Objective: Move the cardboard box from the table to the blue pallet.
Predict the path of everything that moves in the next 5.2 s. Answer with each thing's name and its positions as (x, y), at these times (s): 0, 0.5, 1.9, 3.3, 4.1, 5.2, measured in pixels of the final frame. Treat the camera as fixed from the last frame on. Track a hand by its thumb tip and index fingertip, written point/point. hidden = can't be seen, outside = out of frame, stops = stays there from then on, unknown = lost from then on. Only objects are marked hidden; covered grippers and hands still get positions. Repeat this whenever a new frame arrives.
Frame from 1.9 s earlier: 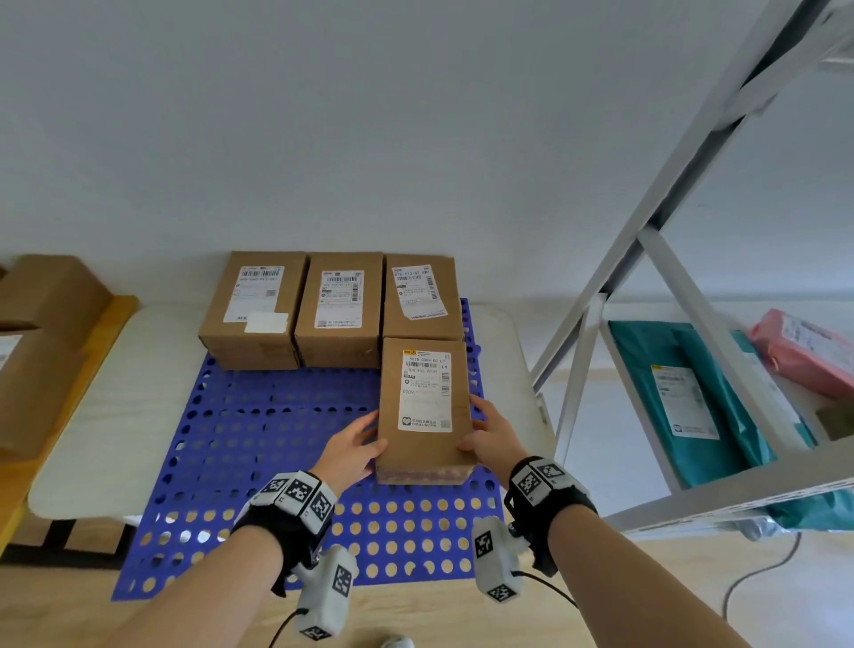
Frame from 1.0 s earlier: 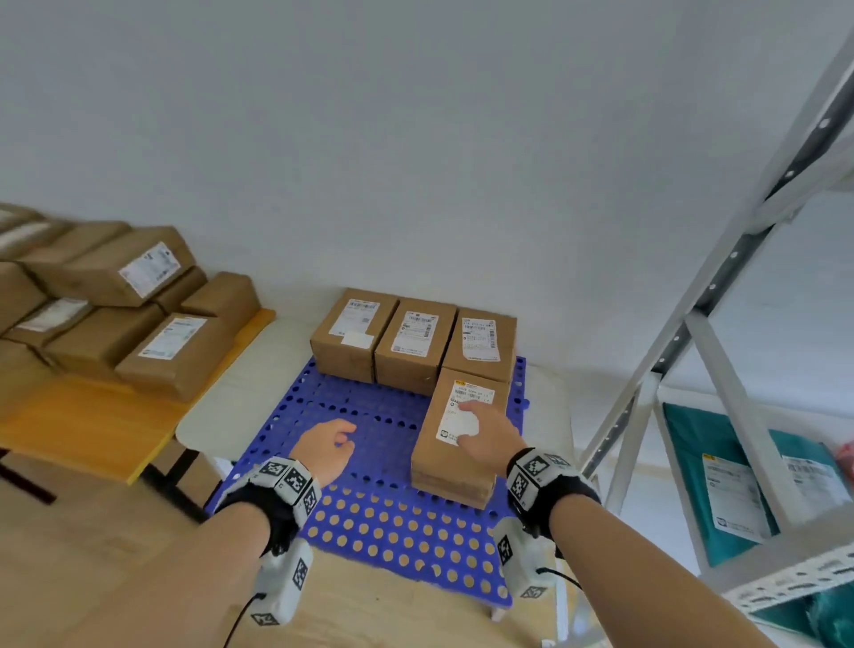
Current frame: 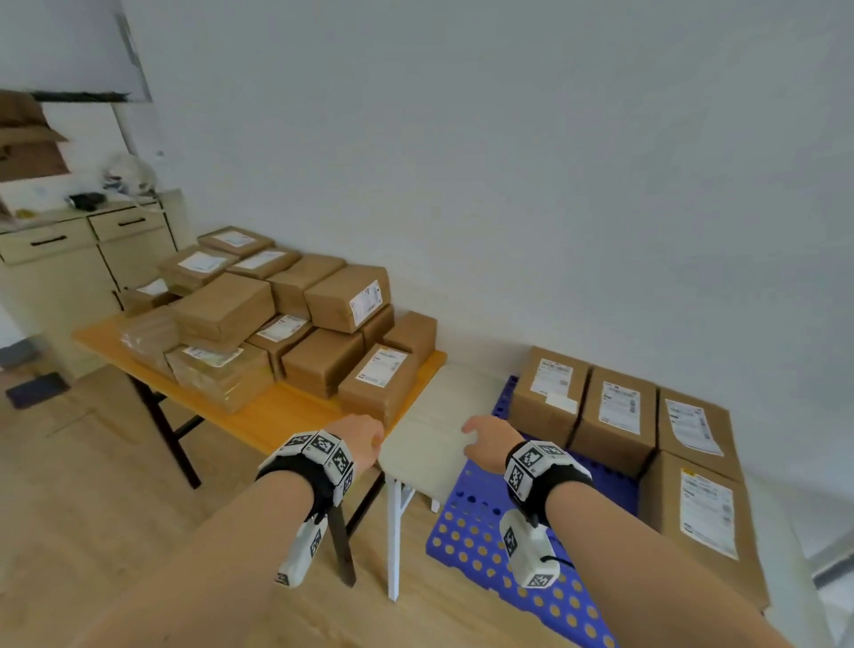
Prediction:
plain-topped cardboard box with side label: (348, 297) (348, 297) (344, 290) (354, 289) (357, 299) (434, 424)
left hand: (377, 439)/(383, 432) (306, 373)/(316, 370) (306, 294)/(307, 280) (320, 284)/(324, 281) (322, 305)/(326, 294) (385, 435)/(403, 395)
right hand: (466, 443)/(463, 424) (388, 386)/(389, 380) (344, 288)/(365, 293) (353, 298)/(374, 293) (360, 320)/(382, 309) (428, 469)/(473, 445)

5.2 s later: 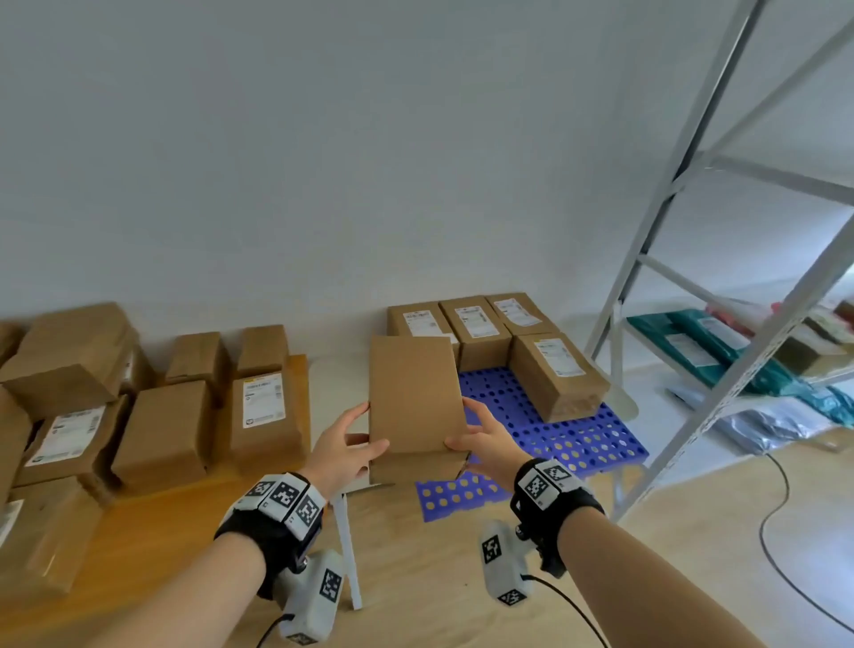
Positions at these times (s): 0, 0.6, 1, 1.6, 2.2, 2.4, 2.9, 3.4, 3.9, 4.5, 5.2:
plain-topped cardboard box with side label: (416, 405) (500, 424) (492, 426) (488, 415) (494, 400) (498, 394) (500, 386) (504, 384) (508, 377) stops
left hand: (389, 441)/(371, 399) (507, 452)/(478, 423) (500, 452)/(472, 420) (496, 443)/(463, 414) (498, 421)/(471, 398) (501, 413)/(474, 393) (508, 404)/(480, 385) (491, 390)/(474, 377) (419, 407)/(405, 401) (192, 515)/(182, 499) outside
right hand: (445, 440)/(456, 400) (548, 443)/(540, 411) (536, 439)/(532, 412) (515, 423)/(509, 389) (521, 404)/(515, 376) (524, 397)/(524, 369) (530, 388)/(529, 362) (528, 380)/(521, 362) (466, 379)/(455, 363) (311, 439)/(310, 430) (105, 477)/(118, 464)

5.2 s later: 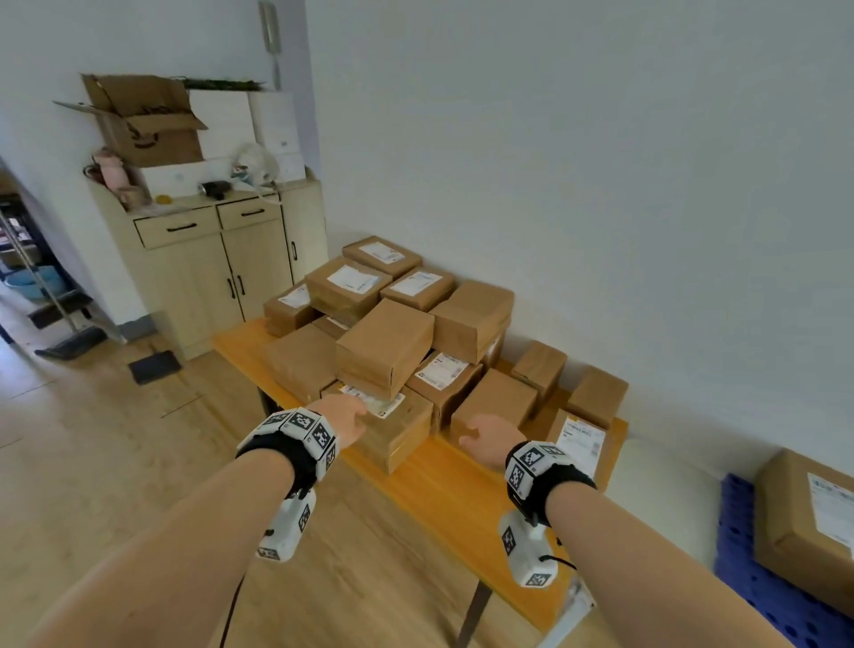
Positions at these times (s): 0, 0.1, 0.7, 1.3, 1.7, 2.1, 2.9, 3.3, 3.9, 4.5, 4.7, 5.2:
plain creased cardboard box: (384, 346) (384, 346) (385, 345) (392, 355) (398, 360) (396, 364) (494, 450) (579, 538) (717, 635) outside outside outside
left hand: (364, 420)/(368, 405) (355, 407)/(358, 393) (341, 344)/(337, 339) (357, 331)/(361, 319) (357, 330)/(364, 318) (351, 335)/(358, 320) (434, 437)/(444, 395) (524, 539)/(538, 477) (693, 623)/(692, 556) (749, 643)/(737, 584) outside/(743, 587) outside/(761, 590)
right hand: (460, 433)/(467, 425) (448, 412)/(454, 412) (410, 352)/(418, 351) (392, 351)/(413, 335) (393, 355)/(418, 338) (390, 362)/(414, 340) (489, 475)/(526, 438) (592, 574)/(644, 540) outside/(822, 647) outside outside outside

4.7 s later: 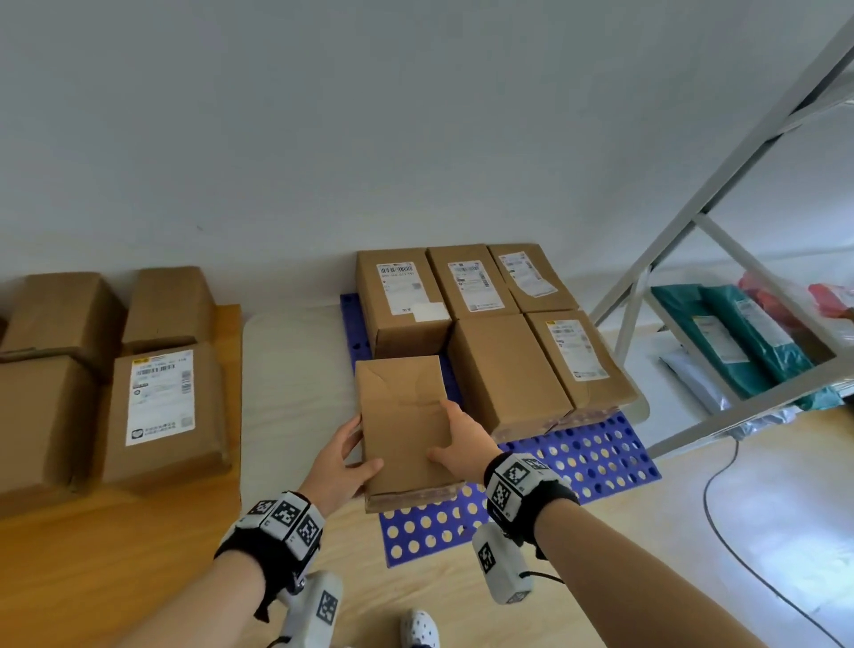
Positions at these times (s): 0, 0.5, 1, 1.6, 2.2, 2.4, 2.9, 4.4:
plain creased cardboard box: (407, 430) (417, 420) (421, 400) (422, 393) (437, 376) stops
left hand: (382, 460)/(362, 413) (398, 440)/(375, 400) (402, 416)/(383, 382) (403, 405)/(387, 375) (275, 458)/(265, 424) (147, 535)/(134, 489) outside outside
right hand: (425, 447)/(441, 394) (456, 420)/(454, 373) (470, 410)/(464, 362) (472, 395)/(466, 355) (352, 421)/(337, 387) (253, 487)/(245, 441) outside outside

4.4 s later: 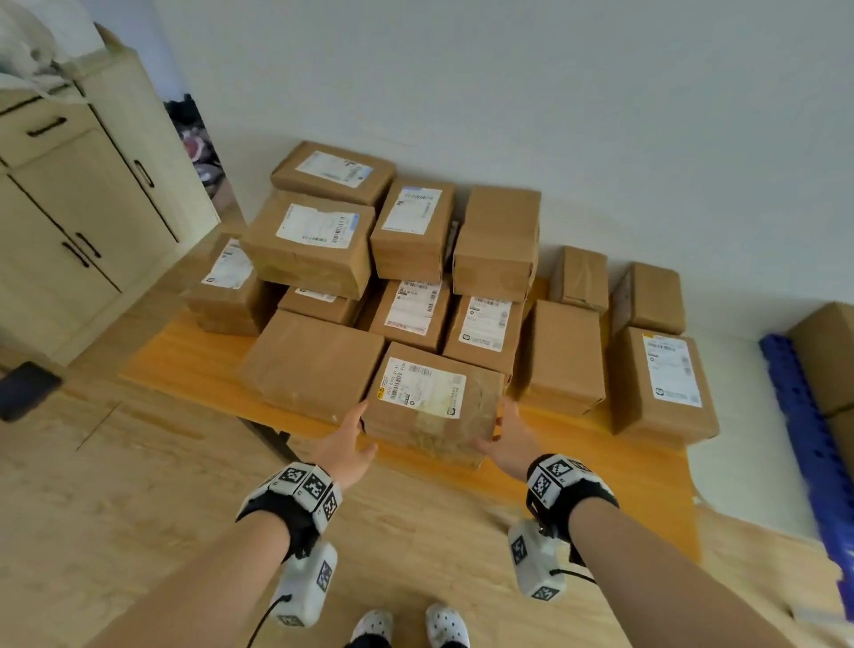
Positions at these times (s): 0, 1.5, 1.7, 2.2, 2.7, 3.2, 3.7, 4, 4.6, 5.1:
taped cardboard box with yellowish label: (434, 404) (449, 418) (451, 422) (479, 435) (599, 481) outside outside outside outside outside
left hand: (377, 444)/(365, 396) (401, 435)/(385, 402) (401, 440)/(390, 405) (424, 449)/(414, 412) (543, 494)/(528, 439) (839, 619)/(795, 543) outside outside outside outside
right hand: (462, 438)/(496, 390) (483, 447)/(510, 433) (481, 454)/(510, 439) (507, 482)/(540, 465) (650, 554)/(688, 534) outside outside outside outside outside

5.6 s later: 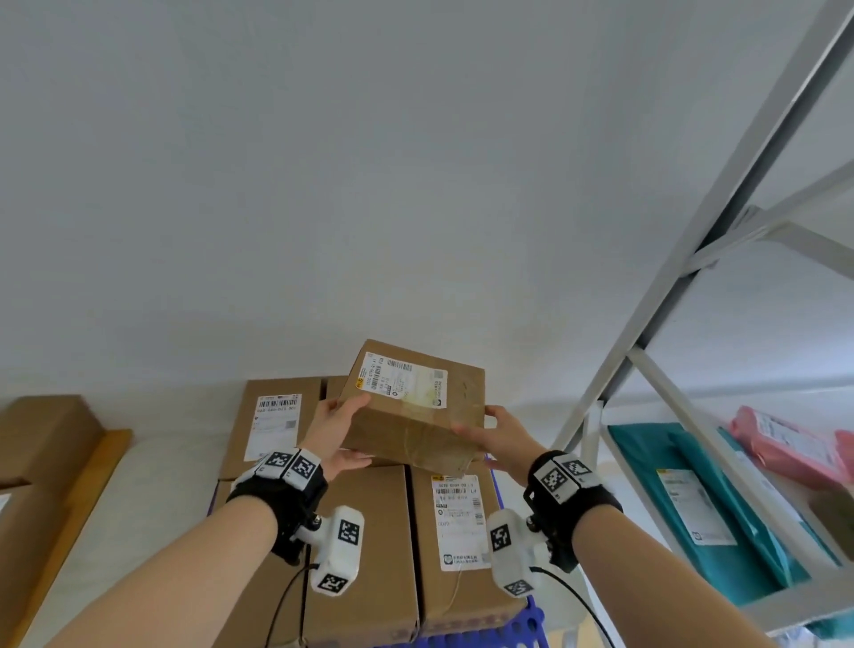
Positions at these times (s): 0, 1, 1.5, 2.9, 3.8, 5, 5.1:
taped cardboard box with yellowish label: (415, 405) (441, 429) (450, 421) (453, 386) (461, 377) hidden hidden
left hand: (375, 401)/(355, 399) (398, 395)/(383, 386) (404, 407)/(402, 397) (419, 402)/(404, 375) (293, 471)/(286, 457) outside outside
right hand: (450, 428)/(474, 412) (478, 436)/(462, 393) (478, 428)/(472, 388) (472, 399)/(472, 370) (366, 431)/(346, 405) outside outside

